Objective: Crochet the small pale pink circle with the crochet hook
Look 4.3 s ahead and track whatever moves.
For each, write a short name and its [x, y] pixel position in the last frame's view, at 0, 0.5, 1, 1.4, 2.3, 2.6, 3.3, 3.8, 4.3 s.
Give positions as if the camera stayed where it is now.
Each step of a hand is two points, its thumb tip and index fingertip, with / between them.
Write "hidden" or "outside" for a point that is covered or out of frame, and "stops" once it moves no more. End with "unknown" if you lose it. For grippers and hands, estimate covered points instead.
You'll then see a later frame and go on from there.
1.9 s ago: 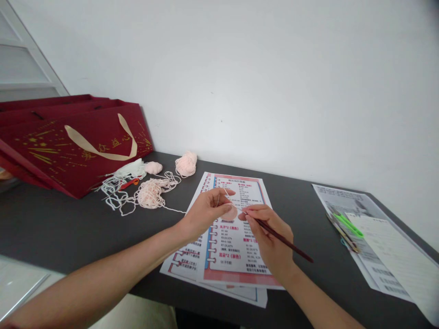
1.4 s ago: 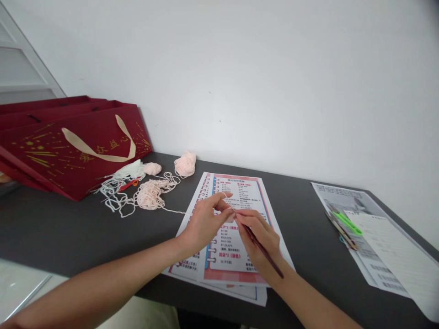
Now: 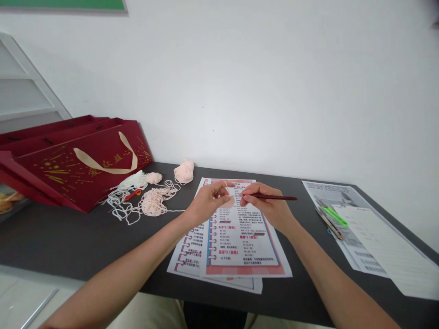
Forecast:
dark red crochet hook: [268, 197] [263, 216] [258, 202] [245, 234] [263, 207] [264, 207] [256, 201] [256, 202] [263, 211]
small pale pink crocheted circle: [229, 201] [225, 203] [227, 208] [228, 211] [221, 210] [219, 210] [219, 210] [226, 210] [225, 207]
left hand: [231, 197]/[233, 196] [229, 199]/[232, 197] [234, 203]/[235, 193] [234, 204]/[235, 194] [227, 204]/[233, 196] [226, 204]/[233, 197] [226, 207]/[232, 201] [232, 204]/[234, 196] [231, 201]/[231, 194]
right hand: [245, 197]/[245, 198] [243, 208]/[239, 209] [240, 201]/[240, 201] [235, 218]/[226, 212] [245, 207]/[244, 204] [246, 208]/[245, 205] [245, 201]/[246, 201] [244, 199]/[244, 200] [243, 206]/[241, 205]

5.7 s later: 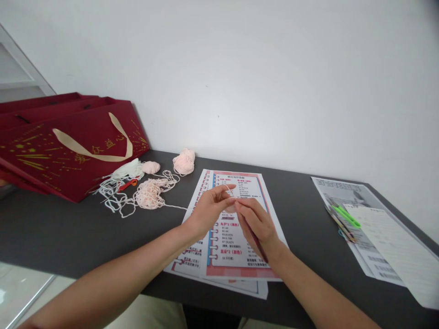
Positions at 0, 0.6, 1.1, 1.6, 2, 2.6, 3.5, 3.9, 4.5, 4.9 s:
dark red crochet hook: [252, 235] [266, 228] [267, 201] [253, 239] [272, 210] [277, 208] [268, 200] [272, 202] [267, 231] [265, 229]
left hand: [238, 198]/[237, 186] [232, 195]/[231, 201] [238, 200]/[238, 195] [240, 203]/[241, 190] [237, 203]/[242, 190] [231, 205]/[239, 195] [236, 203]/[240, 195] [238, 202]/[240, 192] [235, 200]/[238, 196] [233, 200]/[235, 190]
right hand: [239, 215]/[231, 210] [246, 211]/[241, 210] [252, 197]/[252, 198] [241, 218]/[232, 211] [249, 204]/[248, 202] [254, 206]/[255, 204] [253, 197]/[254, 198] [255, 199]/[254, 199] [246, 216]/[241, 215] [243, 213]/[239, 214]

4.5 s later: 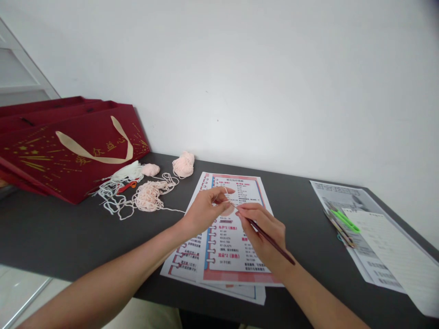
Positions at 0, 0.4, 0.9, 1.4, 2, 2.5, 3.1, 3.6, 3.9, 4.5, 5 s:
dark red crochet hook: [264, 234] [262, 232] [248, 243] [250, 242] [250, 239] [250, 240] [250, 239] [266, 219] [269, 217] [268, 211] [268, 211]
left hand: [233, 203]/[236, 198] [231, 203]/[233, 193] [230, 203]/[233, 192] [232, 203]/[233, 190] [234, 204]/[233, 192] [236, 208]/[236, 194] [237, 203]/[235, 190] [229, 199]/[232, 186] [229, 198]/[233, 188] stops
right hand: [243, 219]/[238, 218] [241, 216]/[237, 216] [236, 224]/[227, 218] [237, 221]/[229, 218] [236, 222]/[226, 216] [236, 221]/[228, 225] [236, 216]/[232, 220] [245, 206]/[244, 209] [246, 206]/[246, 210] [247, 205]/[248, 209] [249, 202]/[249, 208]

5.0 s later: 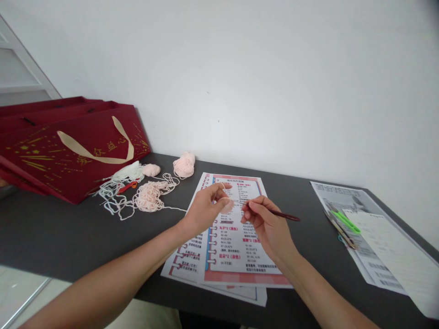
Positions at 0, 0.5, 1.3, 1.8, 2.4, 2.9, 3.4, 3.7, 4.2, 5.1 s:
dark red crochet hook: [270, 211] [268, 218] [264, 234] [267, 235] [275, 222] [256, 249] [272, 229] [273, 220] [275, 220] [273, 209]
left hand: [229, 199]/[232, 190] [229, 198]/[230, 186] [237, 202]/[234, 184] [235, 199]/[232, 182] [232, 198]/[234, 181] [236, 198]/[235, 185] [238, 201]/[234, 182] [236, 200]/[233, 180] [233, 198]/[233, 198] [234, 200]/[235, 191]
right hand: [250, 203]/[250, 209] [247, 209]/[244, 210] [244, 216]/[241, 217] [246, 216]/[244, 218] [250, 208]/[251, 211] [242, 225]/[235, 228] [247, 211]/[249, 214] [252, 206]/[254, 208] [253, 207]/[254, 211] [255, 202]/[257, 206]

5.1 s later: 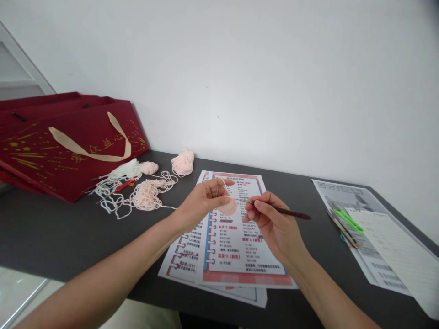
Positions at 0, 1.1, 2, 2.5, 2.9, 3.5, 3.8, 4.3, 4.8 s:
dark red crochet hook: [274, 208] [250, 249] [279, 213] [278, 218] [266, 205] [275, 208] [281, 218] [272, 238] [258, 245]
small pale pink crocheted circle: [228, 206] [231, 217] [221, 217] [216, 225] [228, 212] [230, 212] [230, 211] [230, 210] [231, 218]
left hand: [233, 199]/[235, 189] [241, 207]/[242, 194] [230, 212]/[239, 202] [224, 222]/[238, 216] [234, 206]/[241, 196] [239, 207]/[240, 195] [236, 206]/[237, 200] [234, 203]/[237, 193] [238, 211]/[239, 196]
right hand: [255, 201]/[258, 205] [238, 222]/[231, 225] [253, 213]/[257, 212] [254, 222]/[257, 221] [253, 203]/[255, 203] [255, 204]/[258, 207] [252, 209]/[254, 213] [245, 219]/[245, 220] [240, 227]/[229, 227]

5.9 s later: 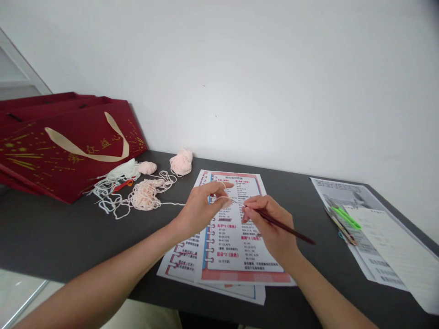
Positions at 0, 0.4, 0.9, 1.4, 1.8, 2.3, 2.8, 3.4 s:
dark red crochet hook: [274, 221] [264, 211] [270, 221] [274, 214] [276, 216] [270, 208] [276, 216] [260, 240]
small pale pink crocheted circle: [226, 203] [229, 212] [228, 212] [219, 214] [215, 219] [227, 210] stops
left hand: [228, 198]/[226, 204] [238, 206]/[239, 189] [235, 205]/[239, 192] [227, 209]/[236, 197] [223, 215]/[235, 206] [234, 205]/[236, 198] [234, 202]/[235, 189] [232, 203]/[234, 190]
right hand: [247, 210]/[248, 211] [245, 205]/[247, 207] [244, 211]/[245, 212] [248, 211]/[251, 211] [251, 217]/[255, 216] [249, 203]/[251, 204] [250, 207]/[253, 211] [240, 217]/[238, 218]

